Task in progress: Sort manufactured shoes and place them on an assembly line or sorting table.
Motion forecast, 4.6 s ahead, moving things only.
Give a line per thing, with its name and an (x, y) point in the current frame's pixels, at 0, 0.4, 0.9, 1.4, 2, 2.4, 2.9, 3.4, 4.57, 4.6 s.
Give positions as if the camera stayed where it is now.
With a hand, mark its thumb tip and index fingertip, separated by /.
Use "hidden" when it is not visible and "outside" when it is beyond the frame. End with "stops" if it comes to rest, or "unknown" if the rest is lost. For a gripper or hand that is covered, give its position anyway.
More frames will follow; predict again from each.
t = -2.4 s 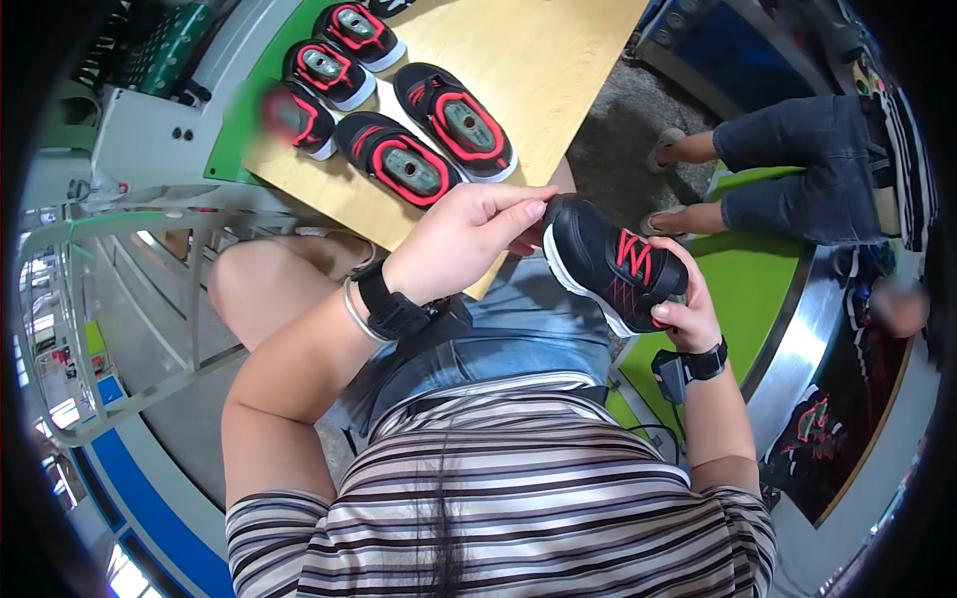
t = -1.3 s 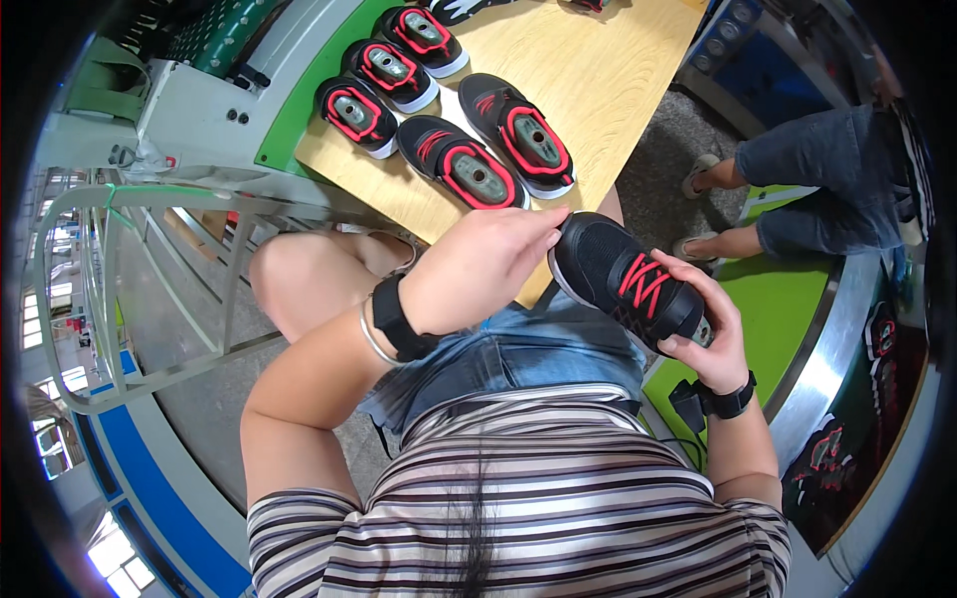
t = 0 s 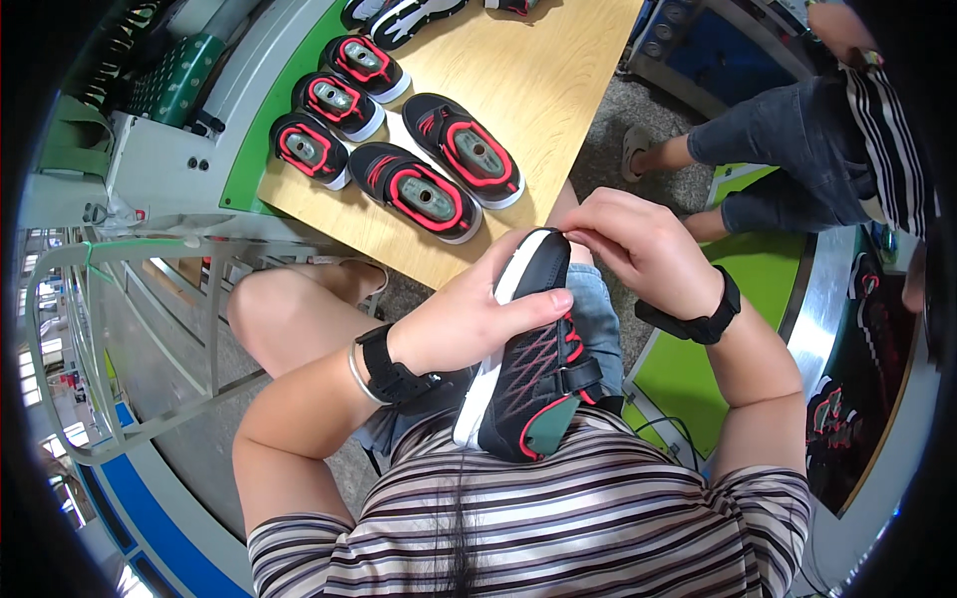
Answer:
black sneaker with red laces: (531, 347) (528, 359) (521, 349) (527, 355) (524, 353) (516, 350) (487, 257) (522, 189) (502, 94) (502, 94)
black sneaker with red laces: hidden hidden hidden hidden hidden hidden (367, 15) (367, 15) (278, 76) (281, 97)
left hand: (572, 297)/(551, 240) (583, 313)/(551, 257) (566, 307)/(537, 238) (574, 315)/(540, 245) (565, 318)/(542, 239) (546, 316)/(518, 237) (477, 265)/(446, 147) (471, 173)/(426, 92) (287, 107)/(231, 86) (290, 119)/(237, 101)
right hand: (579, 241)/(572, 226) (585, 256)/(569, 238) (585, 241)/(574, 227) (582, 254)/(571, 234) (590, 266)/(588, 251) (574, 244)/(560, 229) (568, 226)/(589, 235) (533, 270)/(558, 180) outside outside

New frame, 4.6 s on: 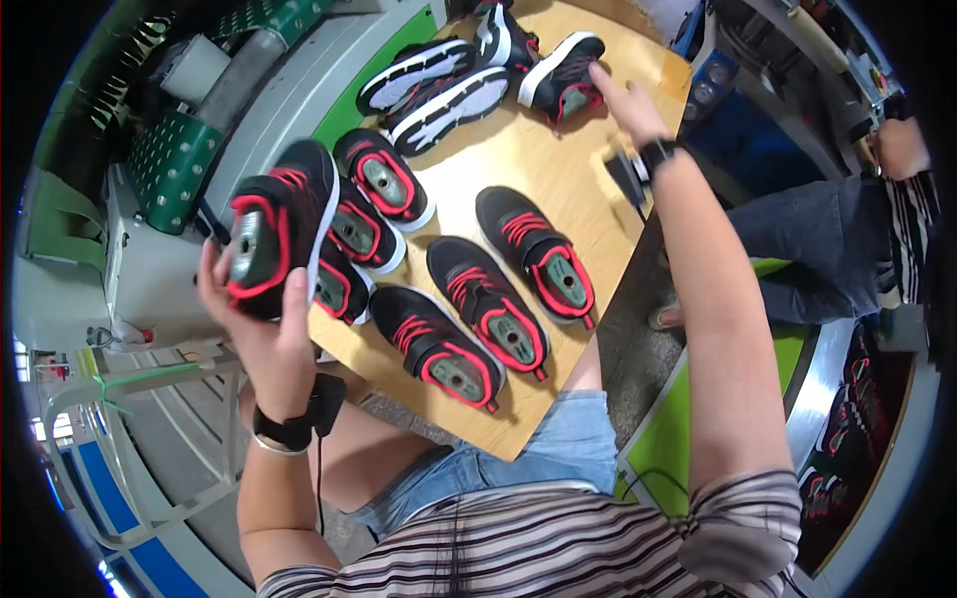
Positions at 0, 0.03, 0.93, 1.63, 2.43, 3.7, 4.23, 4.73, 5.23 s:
black sneaker with red laces: (535, 254) (535, 254) (535, 254) (526, 246) (179, 33) (179, 33) (179, 33) hidden hidden
black sneaker with red laces: (562, 78) (549, 78) (598, 221) (118, 120) (112, 160) stops
black sneaker with red laces: (281, 227) (287, 248) (279, 259) stops
black sneaker with red laces: (450, 109) (450, 109) (450, 109) (450, 109) (450, 109) (450, 109) (491, 159) (524, 233) (507, 246)
black sneaker with red laces: hidden hidden hidden (540, 72) (540, 72) (580, 214) (578, 214) (569, 187) (553, 217)
left hand: (297, 271)/(227, 238) (301, 281)/(236, 249) (445, 327)/(359, 234) (142, 110)/(117, 140) (219, 313)/(153, 253) (502, 257)/(475, 266) (490, 155)/(450, 114) (520, 245)/(498, 194) (509, 263)/(513, 216)
right hand: (588, 69)/(624, 82) (573, 70)/(616, 81) (602, 244)/(622, 192) (557, 283)/(574, 215) (439, 32)/outside (581, 243)/(617, 205) (582, 242)/(617, 203) (586, 211)/(602, 168) (508, 62)/(559, 34)

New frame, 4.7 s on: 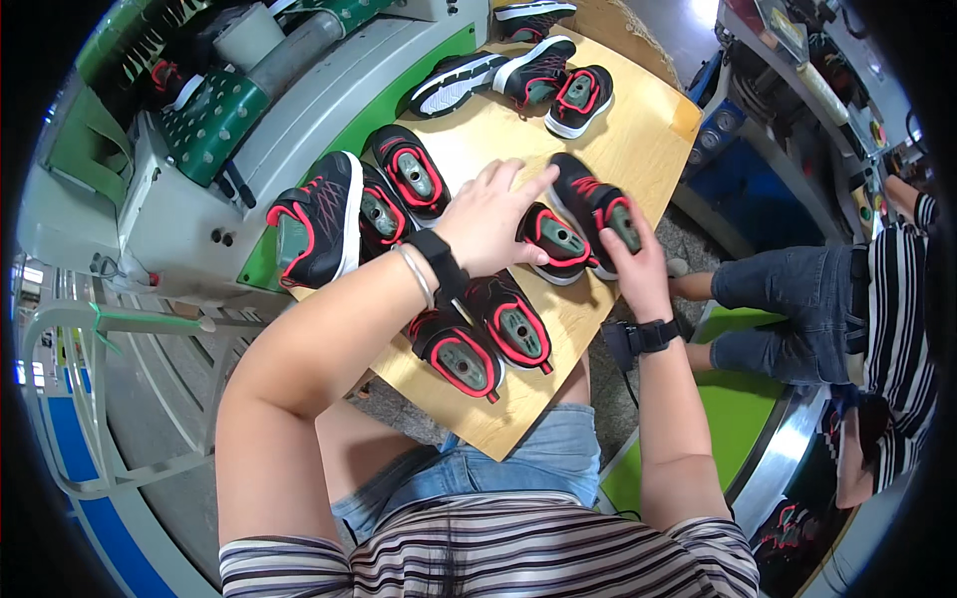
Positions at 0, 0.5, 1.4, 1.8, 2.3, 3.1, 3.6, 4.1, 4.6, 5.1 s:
black sneaker with red laces: (453, 84) (453, 84) (465, 88) (352, 29) (202, 93) (177, 86) stops
black sneaker with red laces: (550, 242) (532, 253) (515, 243) stops
black sneaker with red laces: (595, 209) (574, 233) stops
black sneaker with red laces: (579, 100) (585, 100) (618, 197) (619, 208) (625, 209) outside outside stops
black sneaker with red laces: hidden hidden hidden hidden hidden hidden (543, 90) (514, 88) (664, 196) (627, 191)
left hand: (544, 252)/(531, 204) (532, 268)/(541, 227) (455, 110)/(433, 97) (292, 49)/(310, 17) (234, 70)/(181, 73) (343, 296)/(287, 214) (314, 311)/(279, 243) (404, 260)/(360, 176) (541, 243)/(536, 203) (437, 78)/(422, 56)
right hand: (606, 233)/(624, 198) (554, 89)/(602, 72) (625, 251)/(646, 197) (627, 248)/(647, 195) (629, 244)/(654, 196) outside (526, 83)/(566, 80) (517, 95)/(542, 77) (671, 208)/(698, 180) (624, 225)/(654, 185)

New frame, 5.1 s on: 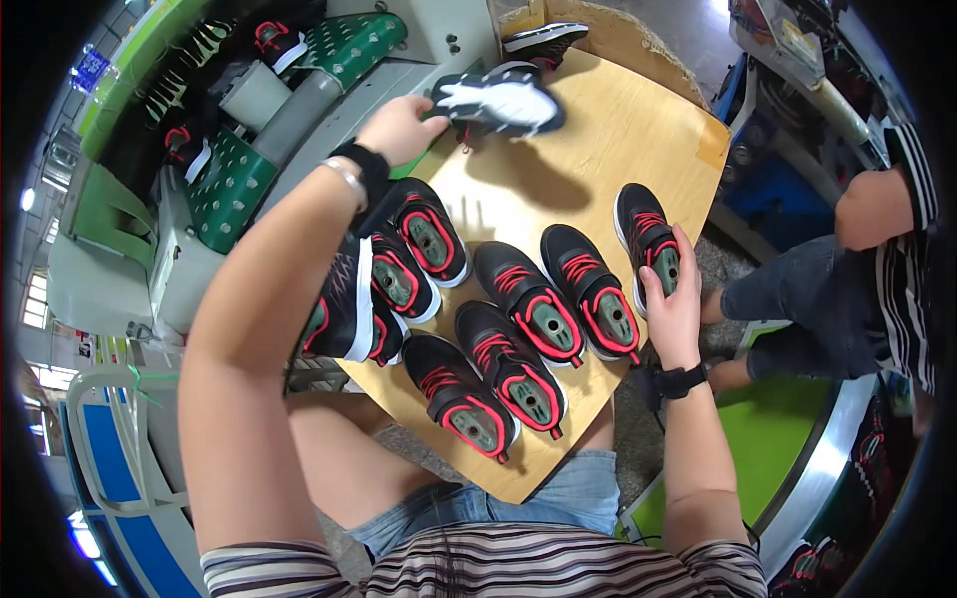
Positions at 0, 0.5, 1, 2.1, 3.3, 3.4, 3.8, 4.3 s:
black sneaker with red laces: (648, 239) (645, 242) (643, 240) (667, 228) hidden hidden (282, 37) (282, 37)
black sneaker with red laces: (501, 102) (494, 97) (489, 93) (209, 156) (186, 154) stops
black sneaker with red laces: hidden hidden hidden hidden (415, 137) (415, 137) (415, 137) (623, 144)
left hand: (442, 125)/(427, 101) (455, 143)/(462, 117) (483, 127)/(458, 87) (169, 176)/(210, 163) (276, 353)/(249, 278) (300, 306)/(275, 222) (518, 116)/(488, 104) (629, 170)/(595, 119)
right hand: (647, 271)/(678, 226) (649, 272)/(678, 229) (646, 275)/(676, 233) (667, 246)/(699, 199) (648, 295)/(657, 255) (623, 303)/(641, 255) (589, 311)/(618, 264) (588, 316)/(616, 269)

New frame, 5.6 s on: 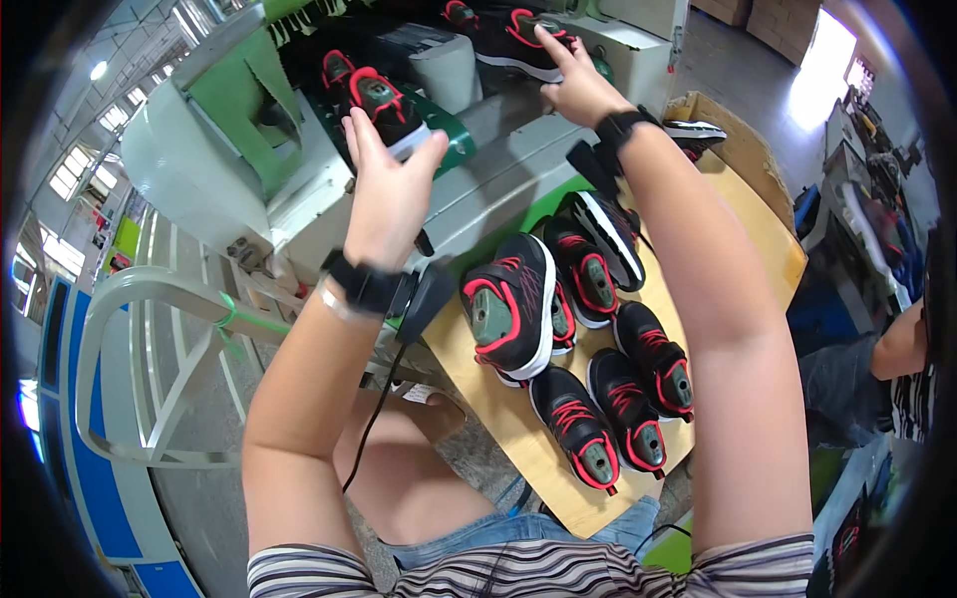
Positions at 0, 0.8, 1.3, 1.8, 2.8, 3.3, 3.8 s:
black sneaker with red laces: (655, 359) (653, 356) (654, 362) (654, 362) (571, 57) (568, 75) hidden
black sneaker with red laces: (386, 112) (346, 84) stops
black sneaker with red laces: hidden (647, 234) (733, 337) (614, 183) (389, 84) stops
left hand: (440, 132)/(358, 110) (646, 230)/(638, 183) (691, 271)/(748, 264) (601, 245)/(632, 190) (458, 325)/(380, 226) (418, 364)/(361, 282) (536, 374)/(537, 268)
right hand: (553, 90)/(539, 37) (662, 418)/(682, 377) (750, 389)/(747, 330) (683, 379)/(705, 331) (574, 52)/(593, 13) (679, 411)/(678, 397) (693, 363)/(707, 329)

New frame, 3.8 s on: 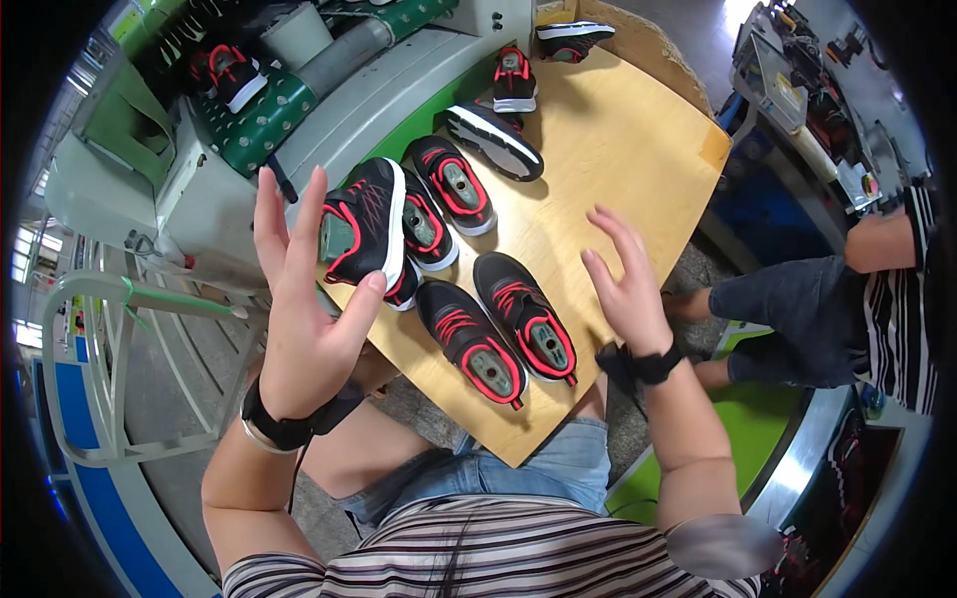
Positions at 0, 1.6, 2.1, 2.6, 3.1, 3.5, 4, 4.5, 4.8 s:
black sneaker with red laces: (513, 78) (529, 150) (631, 218) (612, 256) (612, 257) (609, 253) outside (362, 5) (362, 5)
black sneaker with red laces: hidden hidden (590, 121) (590, 121) (525, 120) (546, 132) (231, 89) (241, 77) (246, 68)
black sneaker with red laces: (573, 39) (573, 39) (573, 39) (573, 39) (573, 39) (573, 39) (573, 39) (569, 34) (559, 73)
left hand: (364, 277)/(323, 173) (344, 323)/(304, 247) (379, 317)/(349, 238) (449, 205)/(439, 120) (515, 128)/(485, 97) (540, 126)/(519, 102) (240, 59)/(229, 68) (240, 54)/(229, 65) (245, 52)/(218, 65)
right hand: (586, 254)/(595, 216) (580, 171)/(571, 147) (623, 234)/(647, 201) (613, 286)/(636, 236) (609, 291)/(633, 243) (608, 293)/(640, 251) outside (550, 40)/(561, 43) (553, 60)/(581, 59)

